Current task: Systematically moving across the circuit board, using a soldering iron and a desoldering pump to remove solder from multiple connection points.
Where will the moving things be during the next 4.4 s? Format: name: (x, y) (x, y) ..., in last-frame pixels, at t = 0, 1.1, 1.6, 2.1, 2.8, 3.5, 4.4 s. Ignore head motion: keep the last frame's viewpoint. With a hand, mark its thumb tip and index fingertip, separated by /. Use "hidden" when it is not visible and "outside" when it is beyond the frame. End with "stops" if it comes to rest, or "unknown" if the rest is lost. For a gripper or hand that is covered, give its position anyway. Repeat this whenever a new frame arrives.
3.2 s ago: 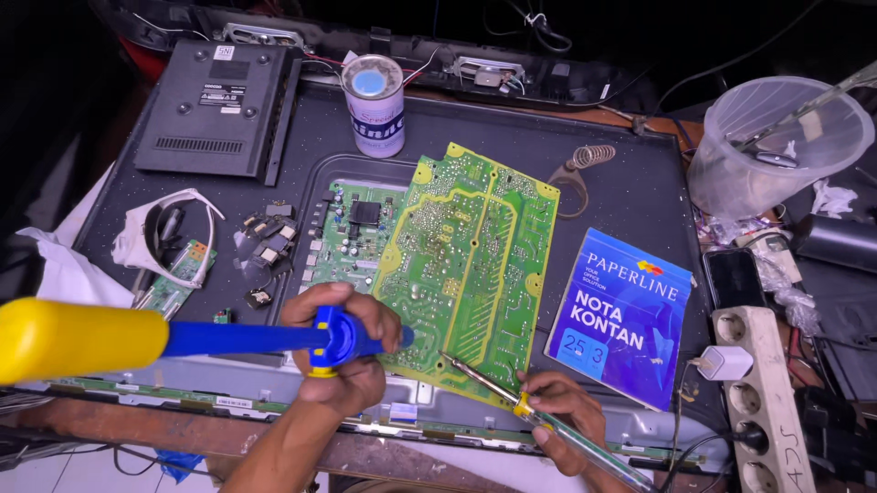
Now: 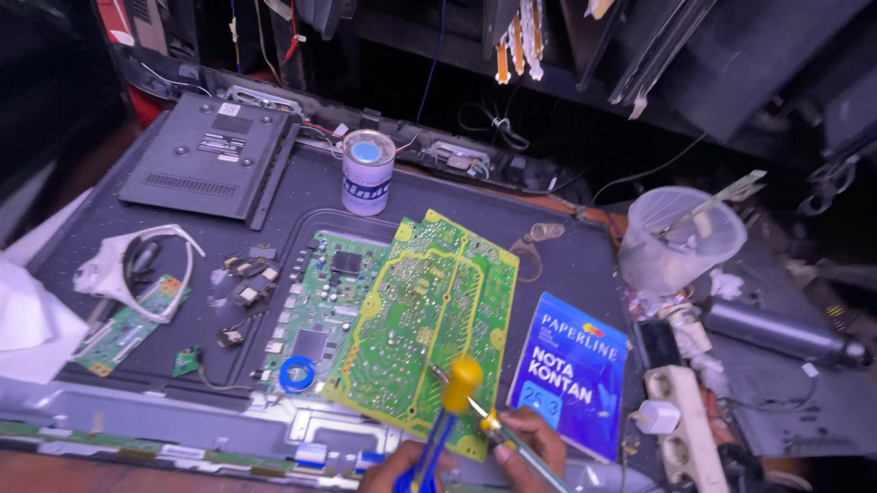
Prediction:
blue and yellow desoldering pump: (422, 472) (346, 310) (270, 292) (199, 435) outside (298, 403) (324, 346)
soldering iron with yellow collar: (503, 433) (489, 452) (491, 451) (424, 491) outside (495, 482) (479, 450)
large green and yellow circuit board: (432, 329) (447, 312) (436, 327) (436, 327) (436, 327) (436, 327) (444, 307)
left hand: (447, 482)/(452, 466) (348, 342)/(356, 295) (264, 320)/(290, 271) outside/(220, 396) (167, 484)/outside (318, 460)/(317, 369) (335, 383)/(340, 324)
right hand: (499, 448)/(502, 421) (488, 466)/(488, 441) (490, 467)/(492, 440) outside outside outside/(491, 472) (479, 461)/(480, 443)

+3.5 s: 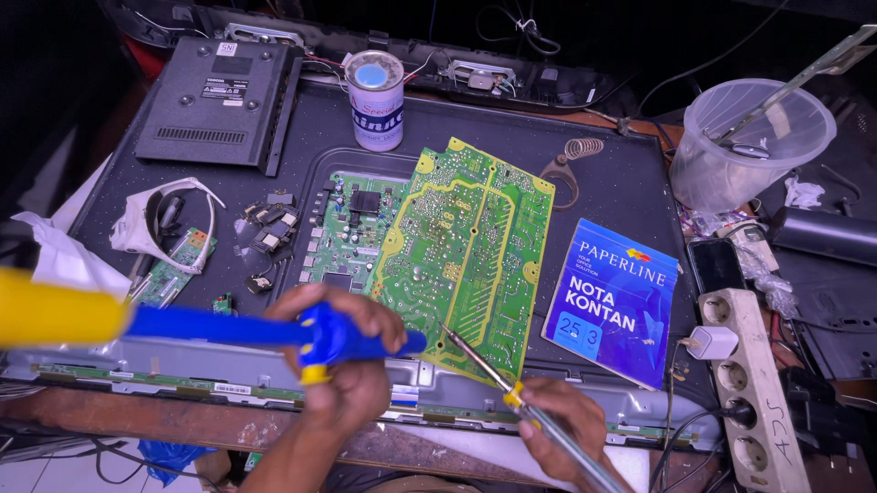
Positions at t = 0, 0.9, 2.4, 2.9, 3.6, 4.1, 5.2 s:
blue and yellow desoldering pump: (299, 333) (337, 280) (338, 268) (336, 266) stops
soldering iron with yellow collar: (528, 408) (512, 379) stops
large green and yellow circuit board: (462, 257) (466, 237) stops
left hand: (322, 388)/(319, 299) (348, 316)/(352, 258) (345, 306)/(355, 246) (344, 305)/(351, 245) stops
right hand: (522, 422)/(524, 399) (512, 389)/(512, 372) stops

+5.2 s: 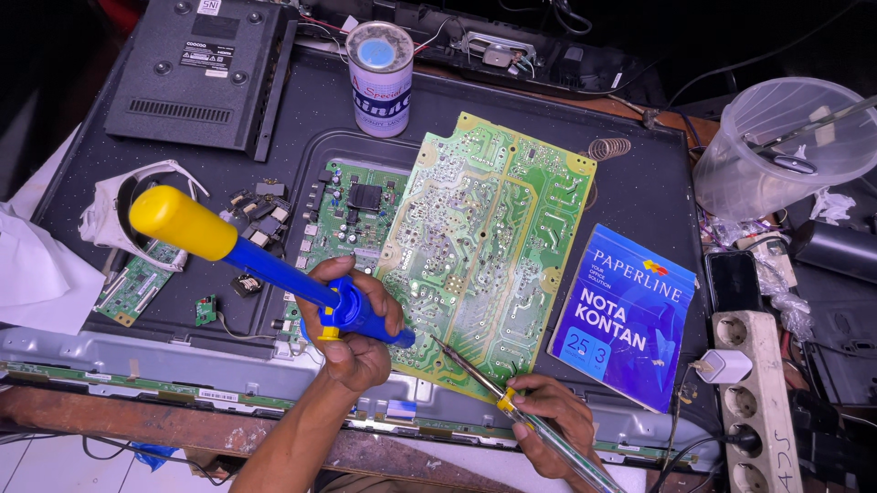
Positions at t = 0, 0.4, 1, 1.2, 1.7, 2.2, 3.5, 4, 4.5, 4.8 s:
blue and yellow desoldering pump: (329, 297) (332, 295) (352, 288) (381, 280) (392, 279) (391, 385) hidden hidden hidden (347, 338)
soldering iron with yellow collar: (518, 411) (515, 417) (520, 415) (520, 418) (521, 415) (539, 430) (522, 476) outside (545, 411) (514, 418)
left hand: (335, 349)/(345, 268) (341, 348)/(348, 266) (358, 337)/(365, 257) (384, 329)/(392, 238) (396, 330)/(406, 246) (417, 422)/(420, 331) unknown
right hand: (519, 423)/(517, 404) (513, 432)/(512, 415) (520, 427)/(516, 408) (519, 428)/(516, 410) (521, 427)/(516, 409) (542, 443)/(535, 422) outside/(541, 470) outside (539, 426)/(548, 401) (510, 432)/(515, 409)

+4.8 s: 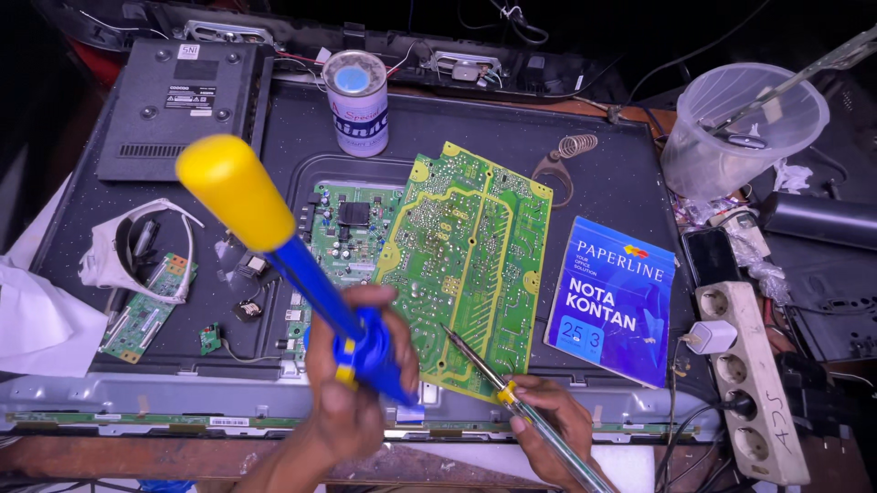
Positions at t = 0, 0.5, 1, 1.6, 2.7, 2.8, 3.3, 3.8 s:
blue and yellow desoldering pump: (354, 329) (367, 272) (367, 268) (367, 253) (350, 259) (353, 264) (357, 262) (360, 261)
soldering iron with yellow collar: (518, 404) (508, 407) (504, 404) (507, 404) (495, 411) (499, 412) (502, 411) (510, 405)
large green and yellow circuit board: (459, 267) (469, 257) (470, 252) (474, 253) (463, 260) (460, 262) (466, 260) (475, 257)
left hand: (333, 389)/(388, 300) (364, 317)/(381, 246) (367, 312)/(384, 246) (365, 293)/(385, 231) (348, 299)/(372, 235) (348, 304)/(374, 238) (352, 302)/(377, 238) (357, 303)/(375, 241)
right hand: (516, 418)/(518, 396) (506, 419)/(508, 398) (501, 418)/(503, 397) (502, 418)/(503, 399) (494, 426)/(495, 407) (496, 425)/(496, 406) (498, 425)/(500, 404) (505, 420)/(508, 397)

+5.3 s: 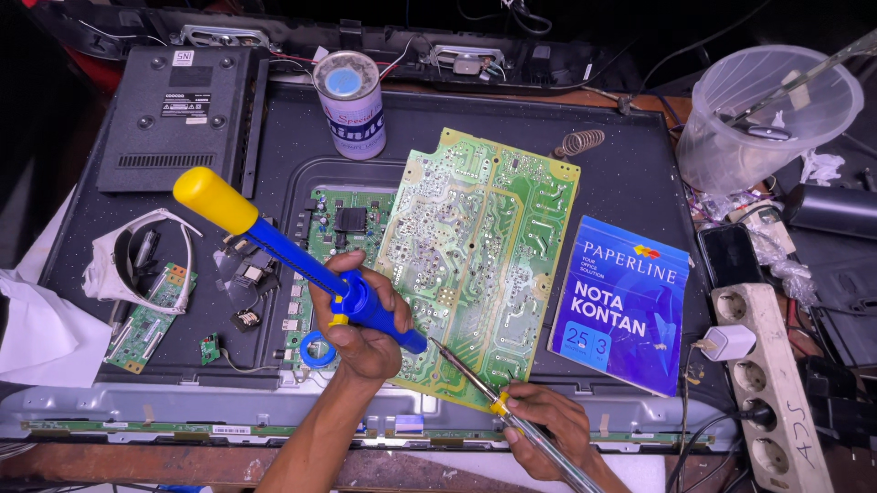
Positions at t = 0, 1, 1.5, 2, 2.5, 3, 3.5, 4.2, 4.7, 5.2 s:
soldering iron with yellow collar: (513, 416) (515, 417) (521, 418) (537, 414) (533, 414) (523, 409) (530, 393) (526, 397) stops
large green and yellow circuit board: (467, 266) (472, 263) (476, 266) (487, 261) (484, 261) (469, 262) stops
right hand: (512, 429)/(510, 406) (512, 428)/(513, 405) (516, 429)/(518, 407) (529, 424)/(527, 401) (529, 423)/(525, 403) (520, 417)/(520, 393) (529, 403)/(529, 381) (525, 407)/(525, 385) stops

